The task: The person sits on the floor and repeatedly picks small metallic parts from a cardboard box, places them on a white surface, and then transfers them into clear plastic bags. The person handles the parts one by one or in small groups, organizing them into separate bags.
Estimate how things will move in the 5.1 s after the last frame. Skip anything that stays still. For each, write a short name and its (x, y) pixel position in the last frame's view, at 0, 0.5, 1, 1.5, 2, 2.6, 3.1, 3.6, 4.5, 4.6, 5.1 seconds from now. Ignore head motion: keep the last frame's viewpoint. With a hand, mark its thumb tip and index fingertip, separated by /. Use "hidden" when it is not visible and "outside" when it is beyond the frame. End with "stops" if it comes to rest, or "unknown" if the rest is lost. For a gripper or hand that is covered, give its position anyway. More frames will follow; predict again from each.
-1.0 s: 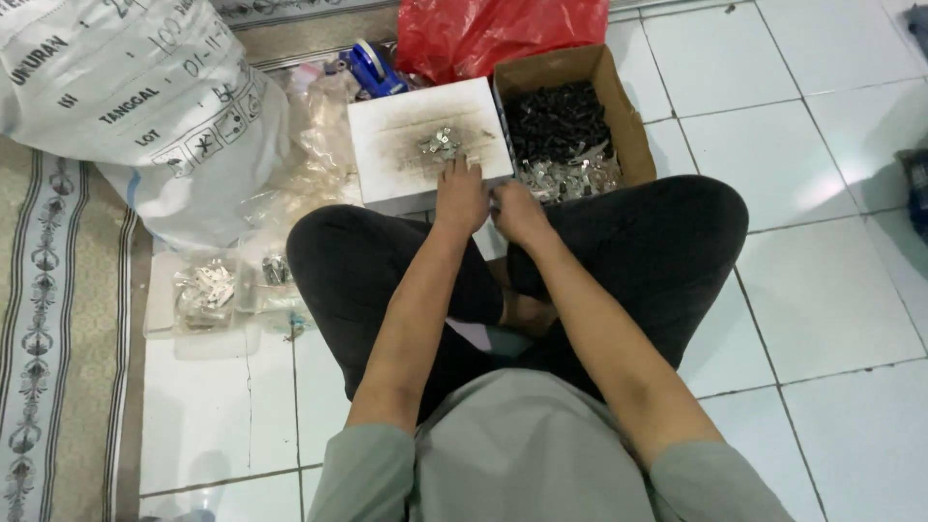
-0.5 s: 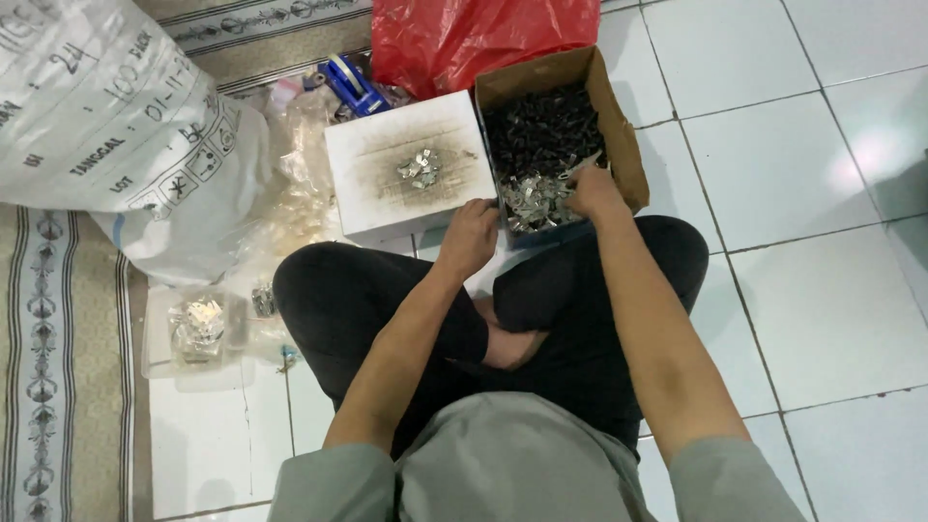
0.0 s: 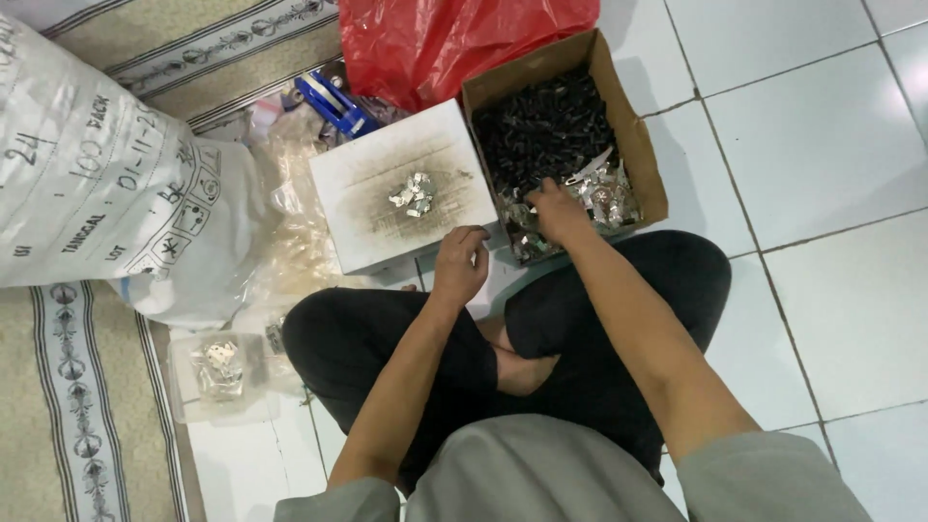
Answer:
bunch of small silver metal parts: hidden (536, 199) (553, 189) (560, 194) (548, 189) (515, 201) (421, 192) hidden hidden hidden hidden
left hand: (479, 243)/(490, 239) (507, 204)/(518, 192) (543, 188)/(543, 184) (535, 194)/(540, 173) (533, 190)/(541, 175) (523, 193)/(524, 174) (399, 191)/(403, 165) (384, 193)/(383, 180) (510, 201)/(520, 190) (525, 195)/(533, 184) (537, 209)/(537, 209)
right hand: (542, 221)/(532, 202) (554, 199)/(558, 190) (556, 190)/(560, 188) (577, 186)/(581, 181) (559, 183)/(561, 181) (577, 169)/(573, 158) (442, 200)/(441, 178) (480, 165)/(476, 149) (558, 200)/(557, 193) (556, 198)/(560, 193) (580, 189)/(584, 191)

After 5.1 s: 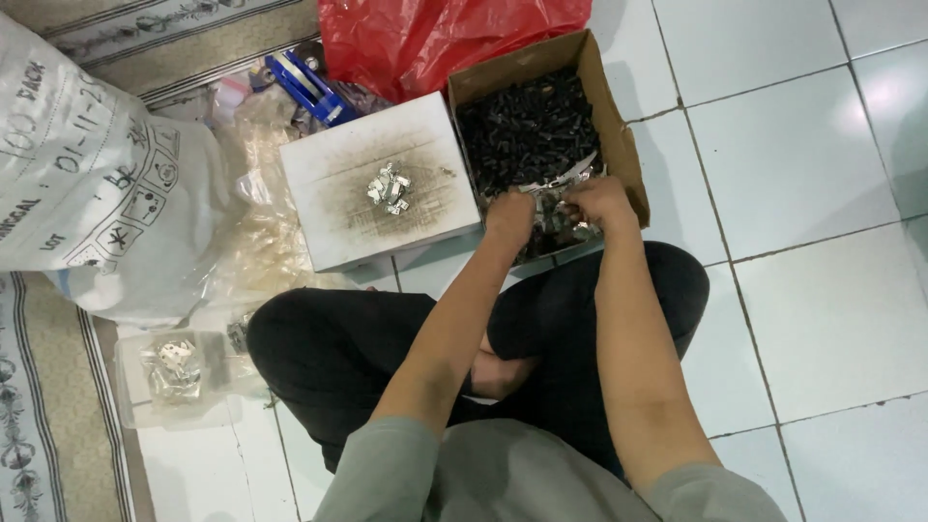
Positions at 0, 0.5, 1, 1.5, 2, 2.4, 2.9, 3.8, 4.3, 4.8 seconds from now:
bunch of small silver metal parts: hidden hidden hidden hidden (555, 210) (556, 201) (542, 197) (523, 196) (386, 178) (382, 185)
left hand: (518, 213)/(517, 213) (534, 215)/(528, 205) (529, 218)/(527, 215) (525, 212)/(524, 203) (529, 218)/(529, 221) (543, 218)/(546, 200) (540, 200)/(540, 190) (517, 201)/(517, 195) (381, 194)/(381, 182) (354, 198)/(357, 181)
right hand: (561, 196)/(565, 197) (574, 209)/(573, 201) (564, 213)/(567, 212) (566, 217)/(566, 214) (571, 211)/(569, 204) (555, 200)/(564, 193) (556, 197)/(555, 186) (529, 193)/(522, 165) (396, 177)/(392, 164) (405, 171)/(401, 158)

